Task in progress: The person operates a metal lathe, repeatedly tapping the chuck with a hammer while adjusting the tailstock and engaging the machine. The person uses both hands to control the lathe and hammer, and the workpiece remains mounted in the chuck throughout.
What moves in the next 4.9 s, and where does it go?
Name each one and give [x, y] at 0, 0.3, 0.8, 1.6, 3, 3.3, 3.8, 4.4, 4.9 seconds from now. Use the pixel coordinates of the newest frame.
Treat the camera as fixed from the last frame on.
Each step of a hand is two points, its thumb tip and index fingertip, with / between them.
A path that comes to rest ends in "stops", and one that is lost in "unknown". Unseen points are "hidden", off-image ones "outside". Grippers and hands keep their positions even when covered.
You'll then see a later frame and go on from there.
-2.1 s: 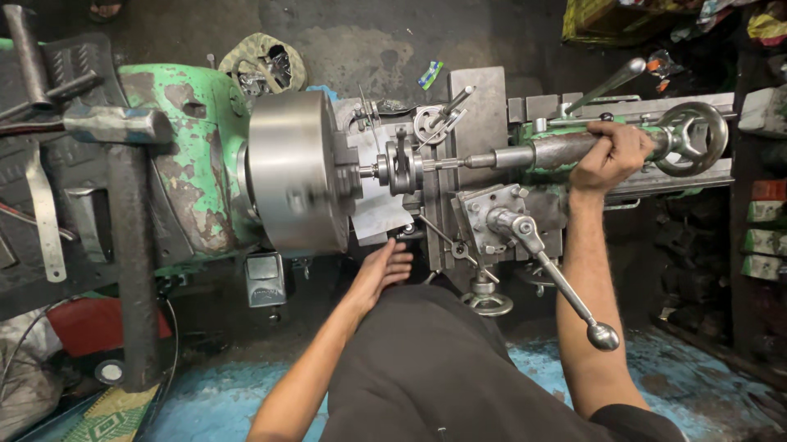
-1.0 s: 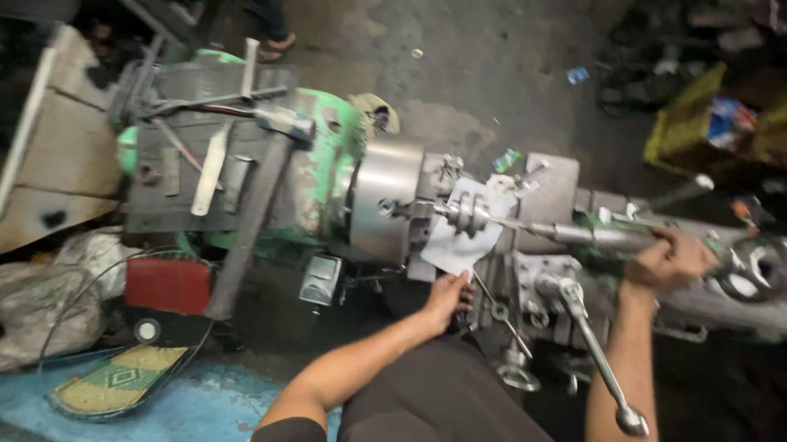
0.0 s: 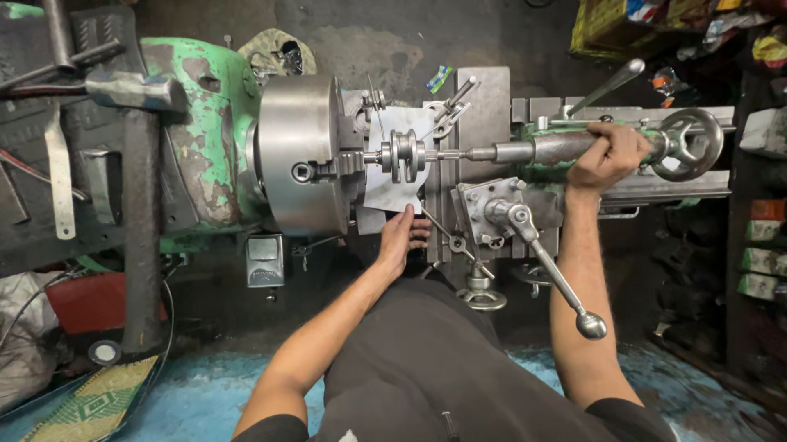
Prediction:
left hand: [409, 208]/[421, 215] [415, 234]/[414, 231] [302, 267]/[253, 251] [282, 273]/[241, 251] [266, 253]/[239, 244] [255, 265]/[236, 256] [281, 238]/[267, 225] [286, 239]/[274, 233] [288, 231]/[289, 234]
right hand: [600, 136]/[590, 130] [602, 137]/[592, 130] [721, 178]/[749, 169] [724, 142]/[705, 142] [441, 135]/[424, 93] [484, 136]/[469, 122] [566, 121]/[557, 114] [562, 125]/[552, 119] [559, 127]/[550, 120]

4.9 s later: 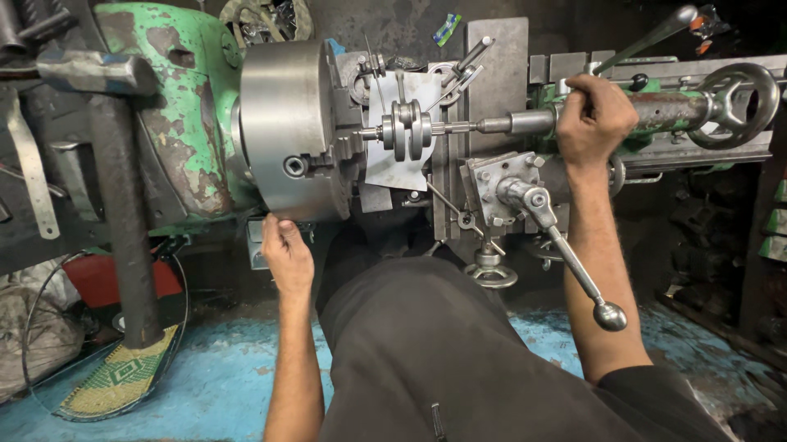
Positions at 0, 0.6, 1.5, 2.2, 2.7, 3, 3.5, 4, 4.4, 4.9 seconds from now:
sledgehammer with metal handle: [122, 172] [129, 192] [476, 212] [558, 207] [462, 185] [359, 192] [128, 171] [128, 182] stops
round steel lathe chuck: [293, 133] [277, 168] [277, 168] [292, 146] [298, 135] stops
left hand: [286, 217]/[288, 218] [128, 303]/[166, 266] [350, 191]/[340, 179] [317, 149]/[285, 137] [382, 249]/[358, 223] [367, 254]/[341, 224] [183, 252]/[122, 226] [280, 259]/[266, 250] [251, 234]/[238, 236] [276, 241]/[241, 232]
right hand: [584, 90]/[573, 83] [623, 280]/[620, 262] [459, 231]/[485, 179] [507, 231]/[531, 173] [440, 217]/[477, 154] [577, 299]/[605, 225] [758, 119]/[767, 103] [775, 83]/[776, 81] [631, 81]/[645, 60] [633, 87]/[624, 76]

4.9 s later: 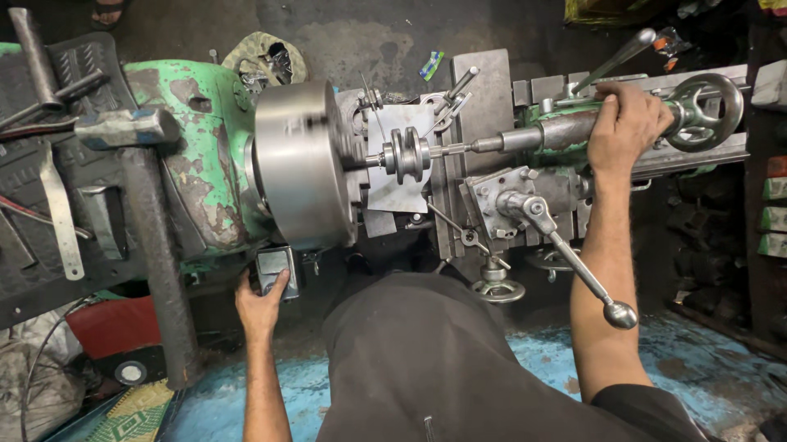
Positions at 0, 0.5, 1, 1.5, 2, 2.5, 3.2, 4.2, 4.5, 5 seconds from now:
left hand: [285, 272]/[250, 267] [297, 277]/[256, 264] [290, 218]/[267, 186] [260, 128]/[272, 99] [260, 126]/[272, 97] [260, 142]/[267, 108] [318, 258]/[305, 256] [268, 101]/[233, 78] [264, 164]/[241, 148] [327, 259]/[331, 250]
right hand: [610, 101]/[600, 93] [611, 103]/[599, 95] [611, 108]/[598, 99] [614, 108]/[600, 104] [615, 106]/[601, 106] [614, 109]/[601, 105] [615, 107]/[602, 103] [615, 105]/[604, 107] [615, 110]/[599, 112] [618, 110]/[601, 113]

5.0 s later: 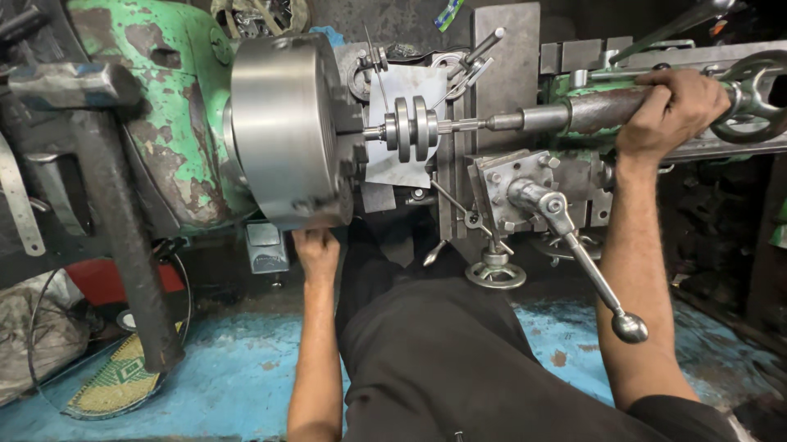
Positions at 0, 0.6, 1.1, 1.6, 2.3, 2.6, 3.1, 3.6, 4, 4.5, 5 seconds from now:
round steel lathe chuck: [289, 133] [288, 132] [288, 135] [290, 134] [291, 138] [292, 139] [291, 137] [288, 132] [294, 149] [295, 156] [295, 147]
left hand: [321, 231]/[325, 222] [305, 236]/[298, 230] [238, 100]/[207, 73] [253, 200]/[252, 217] [253, 191]/[225, 179] [250, 90]/[212, 75] [251, 178]/[250, 169] [295, 227]/[277, 198] [247, 127]/[236, 94] [262, 119]/[219, 124] [307, 220]/[277, 219]
right hand: [661, 89]/[640, 89] [662, 89]/[640, 89] [662, 85]/[642, 83] [661, 88]/[640, 84] [661, 86]/[641, 81] [661, 88]/[639, 81] [660, 88]/[637, 83] [659, 89]/[639, 80] [657, 91]/[636, 84] [656, 87]/[641, 78] [669, 128]/[664, 105]

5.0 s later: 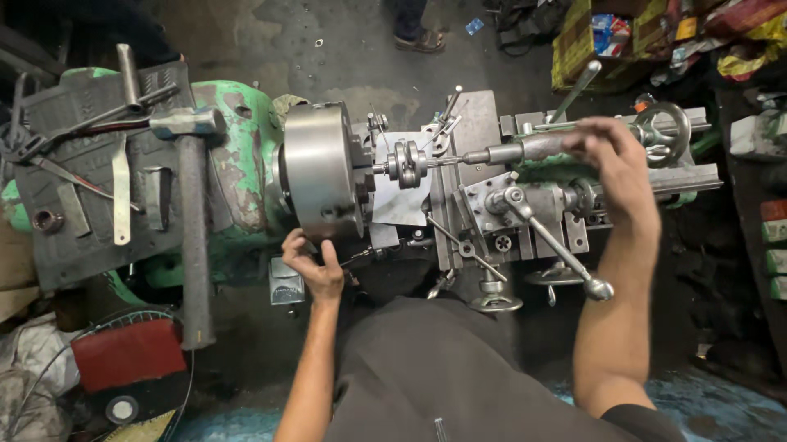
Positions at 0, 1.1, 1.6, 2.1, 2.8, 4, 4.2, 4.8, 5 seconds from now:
sledgehammer with metal handle: [194, 203] [229, 202] [412, 192] [426, 183] [477, 201] [372, 201] [278, 194] [217, 180] [217, 180]
short metal bar punch: [156, 196] [156, 196] [160, 183] [151, 187] [407, 138] [268, 168] [169, 183] [160, 195] [160, 195]
left hand: [325, 243]/[302, 240] [189, 275]/[179, 274] [169, 188]/[142, 178] [169, 200]/[142, 190] [408, 146]/[411, 124] [266, 194]/[256, 167] [179, 191]/[156, 173] [189, 256]/[186, 256] [279, 274]/[264, 265]
right hand: [590, 142]/[581, 128] [249, 287]/[253, 266] [404, 274]/[411, 210] [415, 203]/[438, 146] [455, 216]/[464, 186] [358, 212]/[356, 164] [256, 208]/[254, 153] [525, 186]/[534, 138] unknown

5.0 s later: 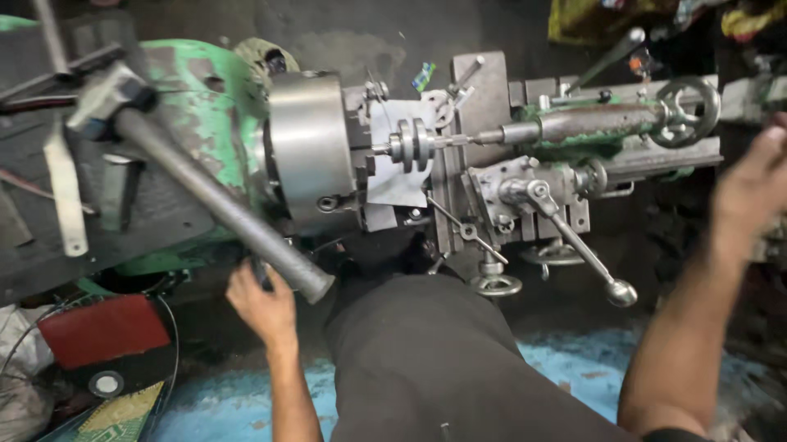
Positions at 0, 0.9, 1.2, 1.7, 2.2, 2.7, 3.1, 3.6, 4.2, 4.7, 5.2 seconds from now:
left hand: [268, 267]/[251, 258] [274, 272]/[256, 267] [292, 276]/[266, 263] [298, 278]/[270, 265] [304, 266]/[273, 266] [302, 264]/[268, 265] [317, 261]/[293, 249] [375, 252]/[375, 250] [317, 281]/[318, 272] [343, 253]/[350, 252] [315, 257]/[309, 251]

